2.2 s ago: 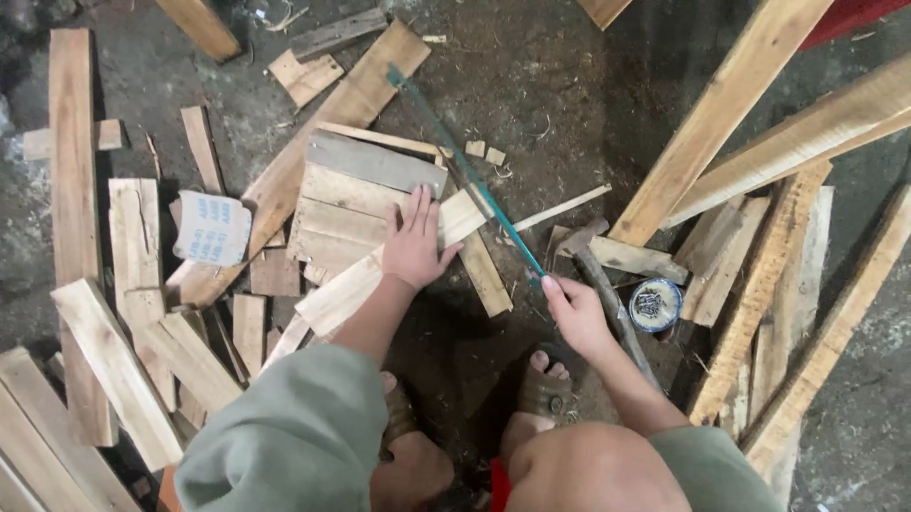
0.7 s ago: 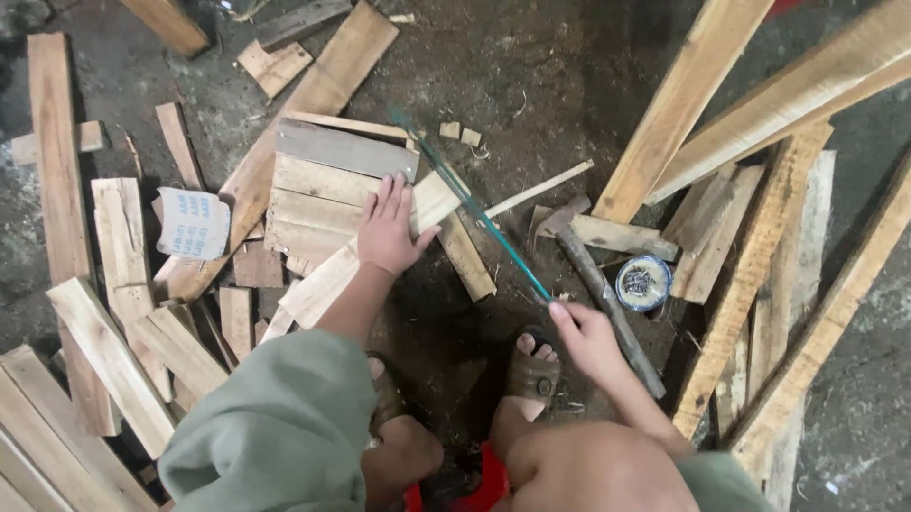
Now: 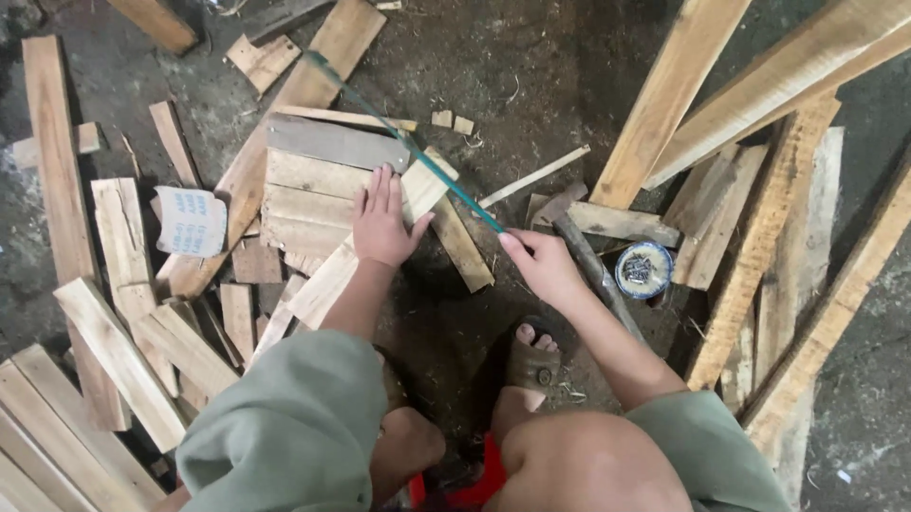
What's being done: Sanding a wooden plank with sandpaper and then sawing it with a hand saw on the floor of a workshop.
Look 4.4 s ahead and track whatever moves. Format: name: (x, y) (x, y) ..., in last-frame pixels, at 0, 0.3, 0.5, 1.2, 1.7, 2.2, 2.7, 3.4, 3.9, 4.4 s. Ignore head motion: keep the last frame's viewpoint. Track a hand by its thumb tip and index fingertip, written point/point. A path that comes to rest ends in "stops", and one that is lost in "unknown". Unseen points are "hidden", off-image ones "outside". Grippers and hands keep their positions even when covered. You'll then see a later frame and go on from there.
teal hacksaw: (416, 151) (416, 157) (444, 175) (443, 169) (433, 139) (472, 178) (445, 162) (432, 166) (482, 207) (443, 166)
right hand: (506, 241)/(503, 236) (513, 259)/(508, 250) (541, 277)/(535, 270) (532, 267)/(528, 265) (518, 253)/(515, 270) (544, 286)/(542, 320) (528, 266)/(533, 299) (514, 260)/(511, 260) (560, 306)/(556, 326) (531, 269)/(529, 286)

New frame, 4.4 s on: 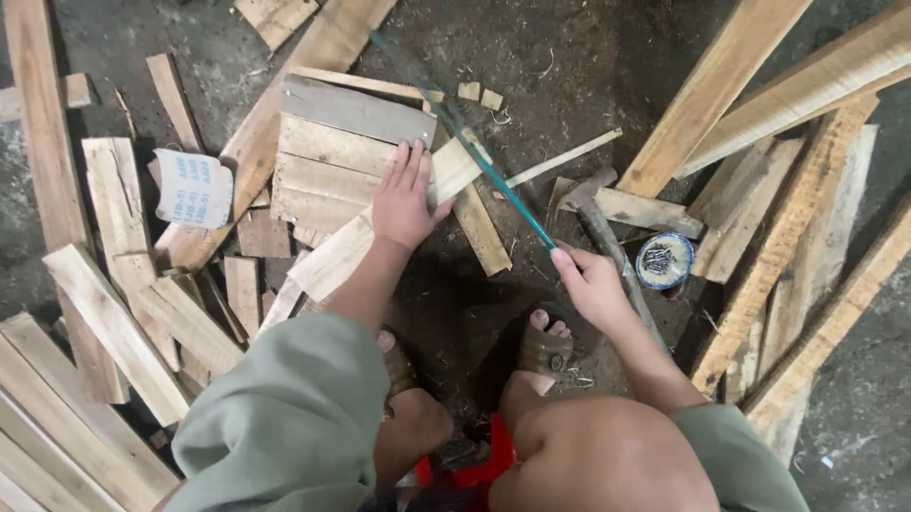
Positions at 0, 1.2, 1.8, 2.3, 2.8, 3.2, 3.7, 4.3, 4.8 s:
teal hacksaw: (471, 146) (455, 126) (507, 182) (453, 126) (447, 121) (443, 122) (454, 119) stops
left hand: (452, 203)/(427, 152) (454, 198)/(429, 149) (454, 195)/(429, 146) (452, 194)/(425, 146) (456, 182)/(418, 129) (451, 174)/(402, 127) (467, 187)/(408, 132) stops
right hand: (559, 258)/(555, 275) (537, 244)/(530, 244) (585, 300)/(578, 314) (536, 234)/(529, 229) (534, 234)/(528, 229) (534, 234)/(529, 226) (542, 231)/(532, 227) (548, 223)/(541, 220) (548, 231)/(541, 230)

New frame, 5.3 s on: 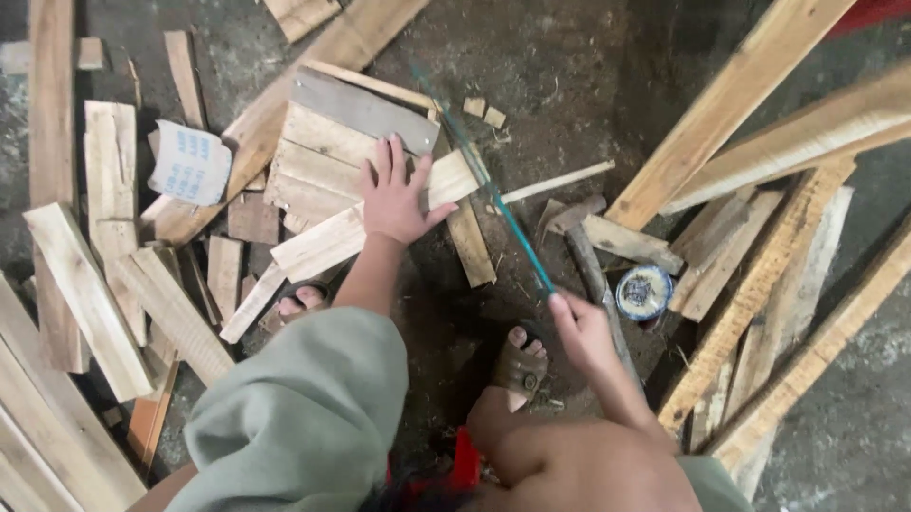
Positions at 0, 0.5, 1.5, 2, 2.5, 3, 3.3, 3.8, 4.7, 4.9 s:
teal hacksaw: (491, 188) (481, 177) (482, 175) (473, 167) (485, 177) (482, 199) (480, 185) (483, 173) (471, 143) (462, 132)
short pale wooden plank: (379, 215) (371, 216) (374, 216) (375, 214) (382, 215) (384, 231) (390, 222) (396, 204) (380, 201) (385, 197)
left hand: (456, 212)/(430, 156) (451, 211)/(426, 157) (450, 209)/(431, 156) (442, 214)/(418, 153) (437, 220)/(383, 171) (436, 258)/(373, 200) (438, 249)/(375, 195) (426, 208)/(375, 181) (429, 130)/(397, 109) (428, 130)/(396, 110)
right hand: (555, 304)/(548, 315) (541, 296)/(535, 316) (540, 296)/(534, 313) (529, 284)/(526, 324) (535, 282)/(529, 293) (540, 291)/(536, 285) (542, 286)/(539, 280) (547, 285)/(542, 279) (544, 257)/(540, 265) (539, 247)/(533, 245)

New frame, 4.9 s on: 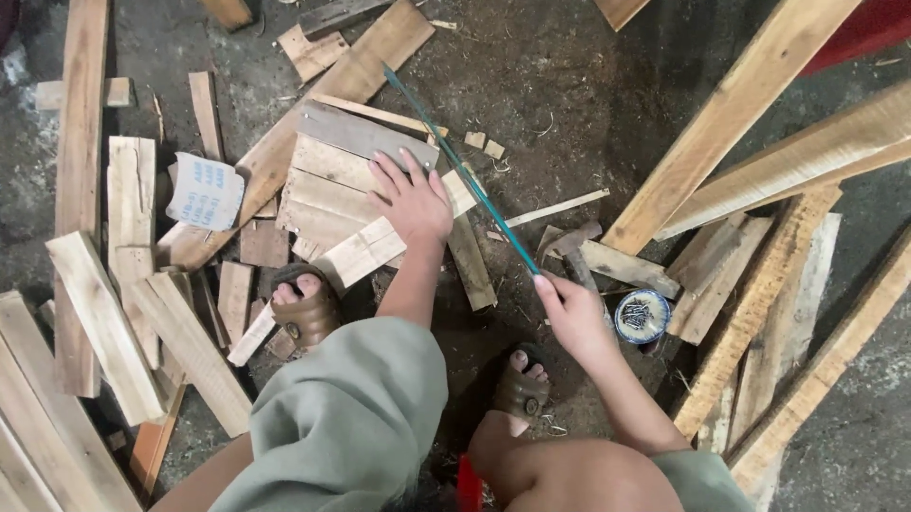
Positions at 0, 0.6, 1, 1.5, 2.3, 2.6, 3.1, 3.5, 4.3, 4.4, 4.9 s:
teal hacksaw: (465, 174) (489, 205) (483, 196) (461, 176) (483, 205) (449, 149) (463, 163) (494, 211) (451, 155) (467, 183) (455, 160)
right hand: (540, 282)/(535, 280) (559, 317)/(553, 311) (552, 304)/(548, 301) (529, 295)/(523, 287) (545, 320)/(542, 315) (524, 265)/(520, 261) (542, 287)/(534, 283) (556, 321)/(550, 321) (520, 280)/(515, 274) (529, 308)/(526, 301) (516, 276)/(512, 268)

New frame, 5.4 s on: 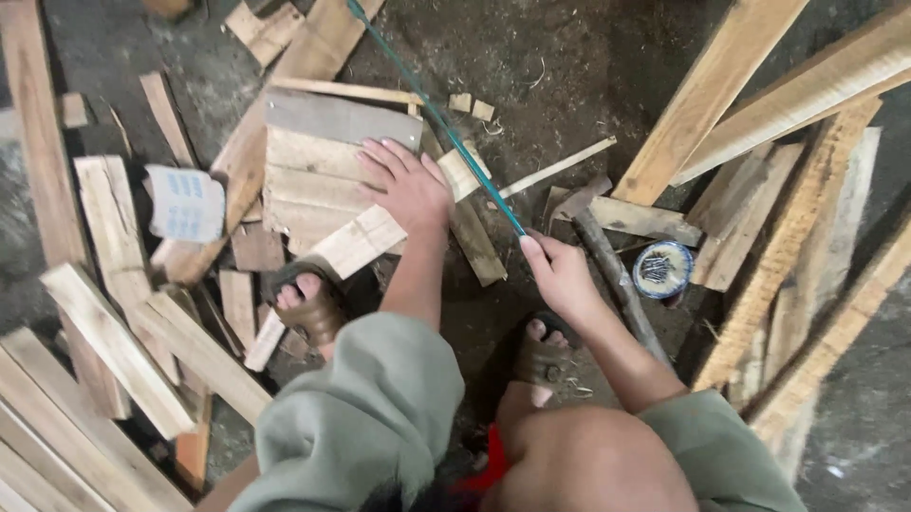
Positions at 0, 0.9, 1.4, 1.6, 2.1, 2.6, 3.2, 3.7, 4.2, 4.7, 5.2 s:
teal hacksaw: (441, 122) (452, 131) (439, 124) (517, 210) (509, 200) (462, 134) (449, 124) (488, 133) (490, 136) (447, 136) (437, 126)
left hand: (424, 152)/(385, 138) (427, 158)/(390, 142) (429, 163)/(392, 145) (425, 155)/(388, 139) (429, 155)/(392, 139) (426, 158)/(390, 143) (425, 158)/(391, 139) (446, 167)/(411, 144) (470, 193)/(427, 147) (435, 223)/(397, 172) (422, 136)/(381, 121)
right hand: (530, 245)/(522, 240) (539, 258)/(532, 257) (533, 258)/(528, 260) (588, 334)/(586, 332) (580, 317)/(573, 313) (563, 271)/(554, 269) (538, 251)/(531, 255) (540, 263)/(536, 302) (541, 261)/(536, 294) (532, 256)/(528, 242) (519, 261)/(516, 245)

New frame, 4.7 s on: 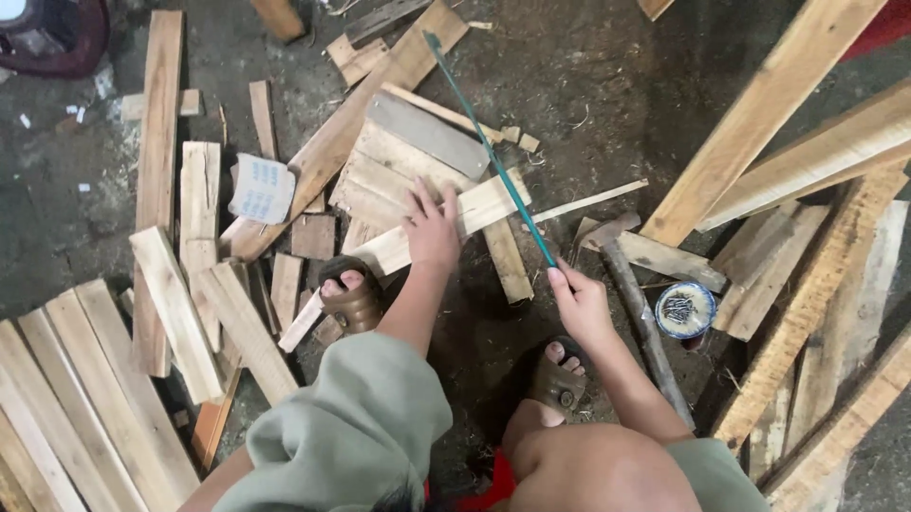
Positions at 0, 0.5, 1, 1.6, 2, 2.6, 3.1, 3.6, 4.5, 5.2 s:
teal hacksaw: (494, 158) (487, 148) (500, 142) (488, 138) (489, 134) (488, 141) (483, 142) (485, 144) (533, 215) (533, 233)
short pale wooden plank: (433, 229) (432, 219) (435, 220) (434, 220) (435, 220) (433, 220) (434, 224) (435, 225) (419, 206) (438, 215)
slatted wooden box with one grey slat: (406, 164) (406, 164) (406, 164) (406, 164) (406, 164) (406, 164) (406, 164) (406, 164) (406, 164) (412, 138)
left hand: (469, 238)/(445, 187) (472, 157)/(440, 140) (465, 159)/(438, 138) (468, 163)/(440, 143) (468, 162)/(437, 145) (467, 162)/(438, 146) (466, 163)/(436, 147) (466, 164)/(437, 149) (464, 152)/(436, 132) (390, 130)/(355, 114)
right hand: (554, 275)/(552, 263) (542, 275)/(541, 262) (557, 275)/(554, 266) (546, 262)/(547, 256) (551, 263)/(546, 261) (553, 270)/(552, 263) (548, 269)/(547, 260) (548, 271)/(548, 263) (589, 322)/(584, 327) (583, 348)/(582, 336)

